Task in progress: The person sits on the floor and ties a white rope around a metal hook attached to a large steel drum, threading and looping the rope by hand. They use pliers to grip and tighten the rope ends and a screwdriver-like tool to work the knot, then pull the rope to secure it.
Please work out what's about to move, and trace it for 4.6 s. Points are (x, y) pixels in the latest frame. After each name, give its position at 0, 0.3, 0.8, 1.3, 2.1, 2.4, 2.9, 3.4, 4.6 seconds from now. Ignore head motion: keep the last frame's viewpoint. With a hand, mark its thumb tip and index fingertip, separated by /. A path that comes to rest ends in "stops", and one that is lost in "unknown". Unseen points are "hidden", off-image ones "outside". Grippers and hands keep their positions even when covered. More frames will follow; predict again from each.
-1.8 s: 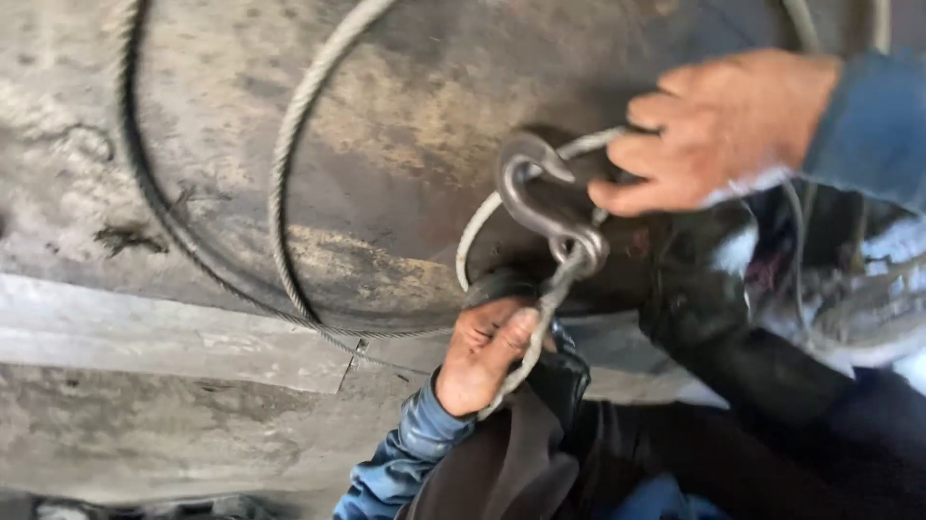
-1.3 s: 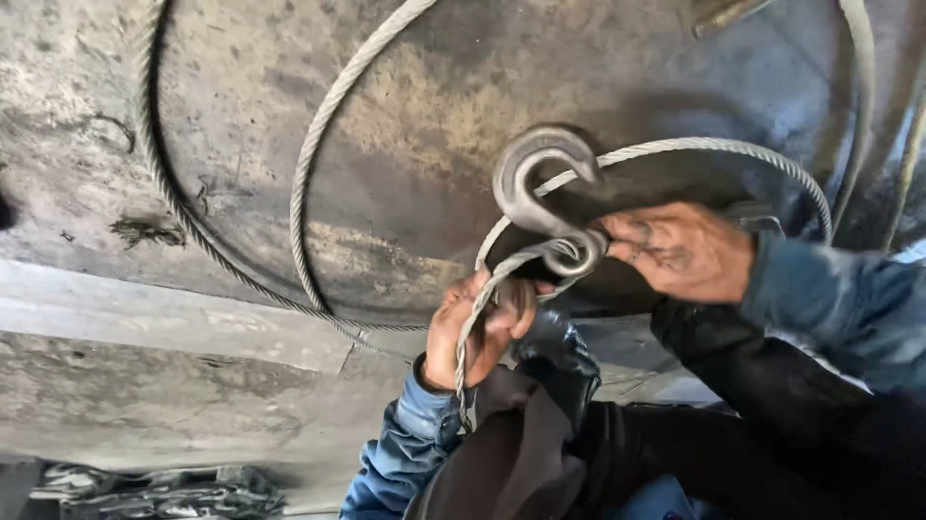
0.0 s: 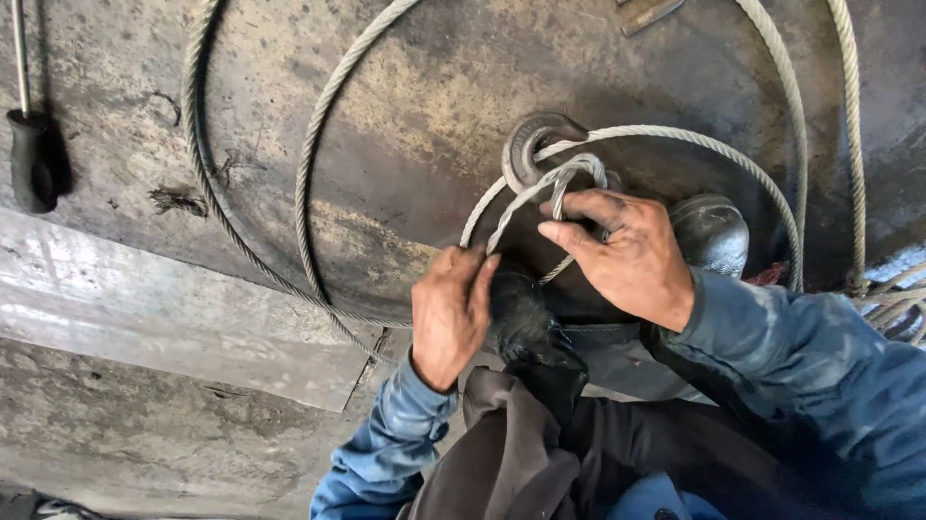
metal eye hook: (521, 156) (527, 168) (526, 175) (523, 184) (522, 164) (524, 163) (524, 162) (530, 165) (551, 173)
steel wire rope: (557, 173) (553, 151) (547, 151) (556, 148) (559, 131) (555, 135) (550, 128) (567, 123) (585, 135)
left hand: (491, 263)/(484, 252) (487, 222)/(481, 217) (489, 197)/(501, 186) (476, 213)/(477, 203) (521, 205)/(527, 198) (521, 198)/(531, 190) (523, 198)/(536, 193) (541, 197)/(545, 192) (559, 214)/(561, 211)
right hand: (550, 232)/(553, 209) (574, 228)/(561, 202) (583, 226)/(545, 207) (591, 220)/(570, 206) (602, 250)/(560, 210) (600, 241)/(546, 208) (584, 242)/(533, 204) (585, 246)/(538, 195) (583, 255)/(569, 186)

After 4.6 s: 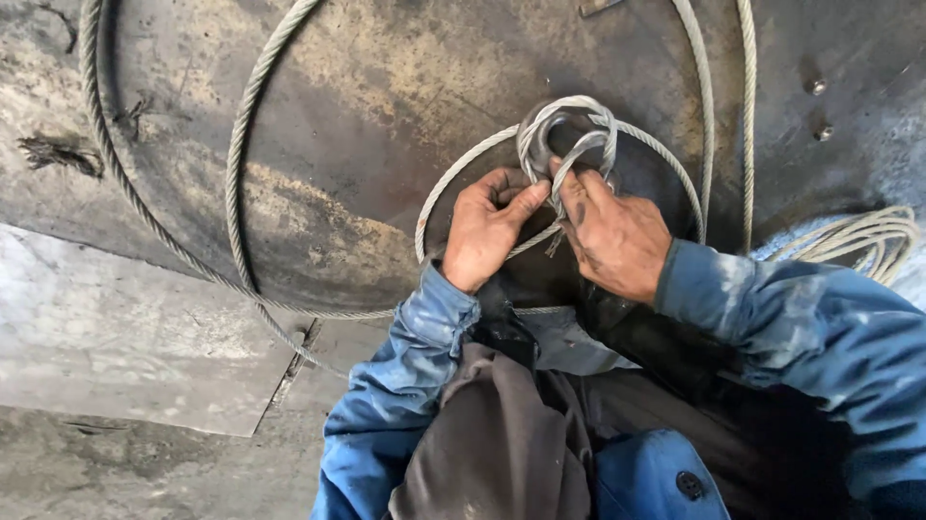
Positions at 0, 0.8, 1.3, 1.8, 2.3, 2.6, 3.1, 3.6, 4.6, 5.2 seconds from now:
metal eye hook: (535, 144) (535, 136) (544, 126) (571, 119) (582, 113) (579, 129) (561, 130) (580, 135) (581, 131) (584, 124)
steel wire rope: (572, 104) (586, 112) (584, 135) (596, 146) (580, 158) (574, 175) (566, 159) (596, 160) (591, 153) (583, 155)
left hand: (542, 188)/(541, 186) (575, 212)/(545, 174) (566, 194)/(545, 136) (562, 186)/(570, 152) (569, 130)/(574, 171) (570, 175)/(568, 200) (522, 153)/(556, 193) (560, 157)/(588, 184) (560, 155)/(591, 177) (545, 158)/(586, 174)
right hand: (568, 229)/(558, 154) (580, 249)/(595, 228) (624, 266)/(629, 256) (618, 263)/(611, 239) (612, 267)/(608, 246) (630, 267)/(621, 240) (692, 299)/(663, 255) (651, 320)/(663, 305) (643, 264)/(649, 278) (643, 279)/(653, 296)

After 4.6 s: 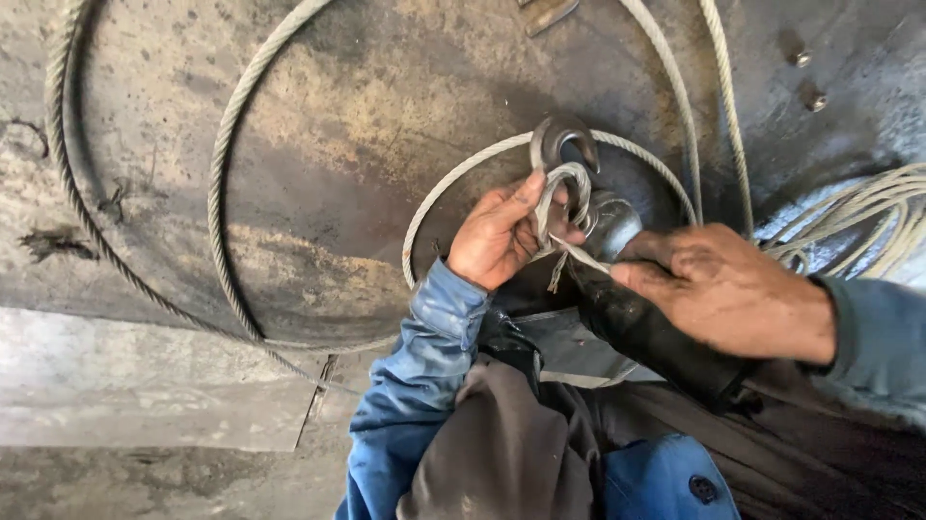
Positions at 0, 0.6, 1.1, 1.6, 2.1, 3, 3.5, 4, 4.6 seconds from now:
metal eye hook: (547, 153) (548, 147) (553, 135) (555, 140) (550, 151) (556, 154) (557, 174) (560, 213) (568, 215)
steel wire rope: (558, 175) (551, 178) (535, 154) (537, 149) (546, 186) (554, 189) (572, 213) (578, 254) (597, 260)
left hand: (528, 179)/(562, 196) (513, 184)/(555, 195) (489, 154)/(538, 164) (527, 219)/(524, 198) (547, 236)/(528, 225) (527, 244)/(513, 243) (534, 259)/(535, 249) (547, 274)/(547, 279) (555, 278)/(548, 266)
right hand: (618, 281)/(628, 291) (620, 295)/(633, 309) (512, 268)/(514, 269) (531, 241)/(543, 225) (551, 156)/(570, 159) (570, 166)/(598, 173) (595, 185)/(588, 200) (614, 247)/(626, 271) (632, 250)/(633, 241)

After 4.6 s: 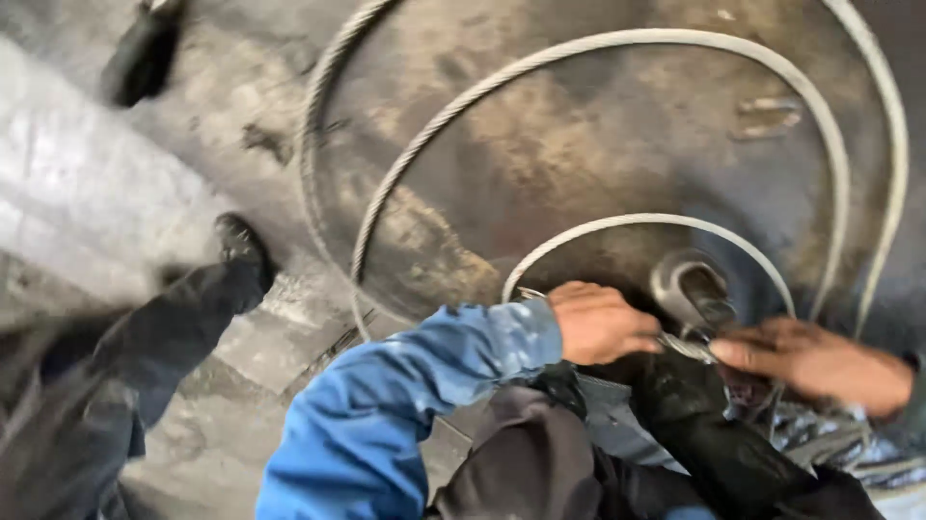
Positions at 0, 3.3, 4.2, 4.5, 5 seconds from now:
metal eye hook: (677, 296) hidden (739, 337) (739, 337) (691, 235)
steel wire rope: (687, 348) (554, 215) (720, 332) (750, 253) (819, 289)
pliers: hidden hidden (828, 304) outside outside
left hand: (651, 346)/(643, 333) (463, 145)/(433, 131) (663, 270)/(647, 270) (673, 236)/(656, 237) (737, 253)/(739, 263)

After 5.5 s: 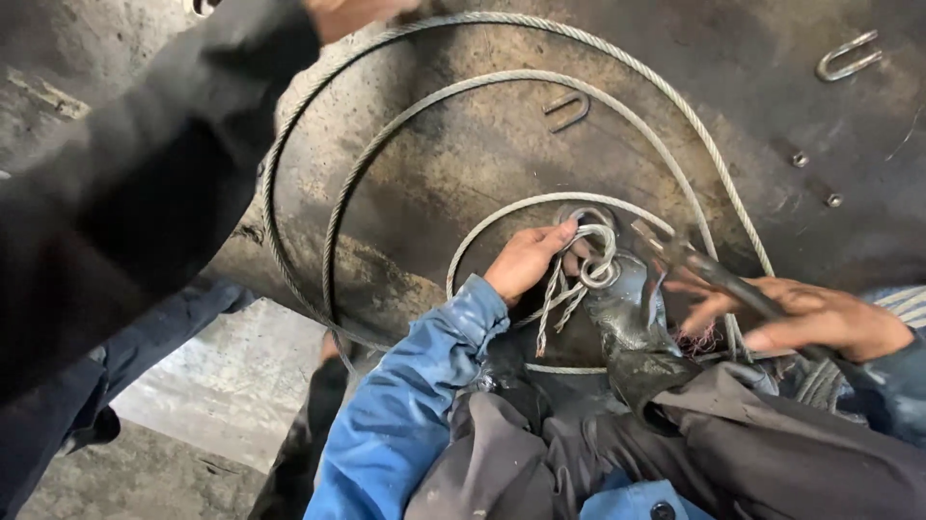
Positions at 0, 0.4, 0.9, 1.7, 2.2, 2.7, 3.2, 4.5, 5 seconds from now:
metal eye hook: (576, 238) (571, 237) (569, 238) (557, 229) (558, 243) (549, 254) (550, 261) (559, 252) (564, 259)
steel wire rope: (582, 231) (590, 223) (592, 221) (627, 237) (631, 247) (617, 262) (613, 260) (587, 239) (577, 262)
pliers: (716, 277) (689, 259) (659, 240) (654, 312) (656, 321) (647, 332) (641, 336) (623, 303) (629, 327)
left hand: (569, 226)/(582, 256) (566, 222)/(584, 247) (560, 220)/(569, 240) (579, 242)/(580, 271) (589, 259)/(590, 288) (587, 286)/(584, 311) (586, 281)/(586, 313) (551, 261)/(581, 274) (552, 270)/(563, 282)
right hand: (752, 351)/(698, 329) (721, 314)/(667, 302) (668, 297)/(654, 289) (710, 371)/(641, 335) (711, 367)/(652, 336) (699, 382)/(652, 372) (694, 392)/(660, 385) (661, 365)/(611, 314) (658, 393)/(629, 315)

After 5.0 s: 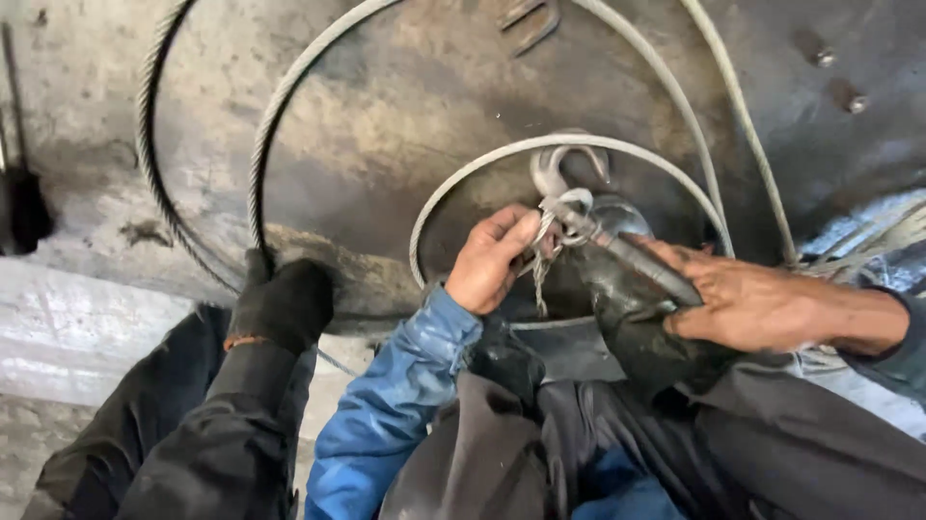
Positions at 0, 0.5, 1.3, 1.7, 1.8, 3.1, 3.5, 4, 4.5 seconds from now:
metal eye hook: (550, 176) (553, 178) (552, 174) (556, 175) (558, 177) (566, 175) (558, 175) (549, 158) (561, 186)
steel wire rope: (556, 207) (565, 223) (578, 199) (585, 202) (585, 202) (560, 206) (553, 202) (533, 216) (529, 255)
pliers: (629, 257) (651, 242) (630, 247) (631, 252) (631, 251) (648, 228) (708, 238) hidden hidden
left hand: (529, 217)/(545, 225) (556, 211)/(575, 224) (553, 216)/(571, 243) (567, 217)/(573, 247) (568, 216)/(572, 247) (530, 233)/(518, 230) (511, 255)/(501, 247) (505, 258)/(506, 244) (486, 256)/(499, 234)
right hand: (668, 328)/(628, 241) (713, 316)/(671, 239) (668, 323)/(661, 227) (681, 329)/(665, 315) (676, 323)/(654, 308) (691, 294)/(694, 296) (742, 311)/(738, 260) (556, 221)/(531, 181) (551, 260)/(574, 246)

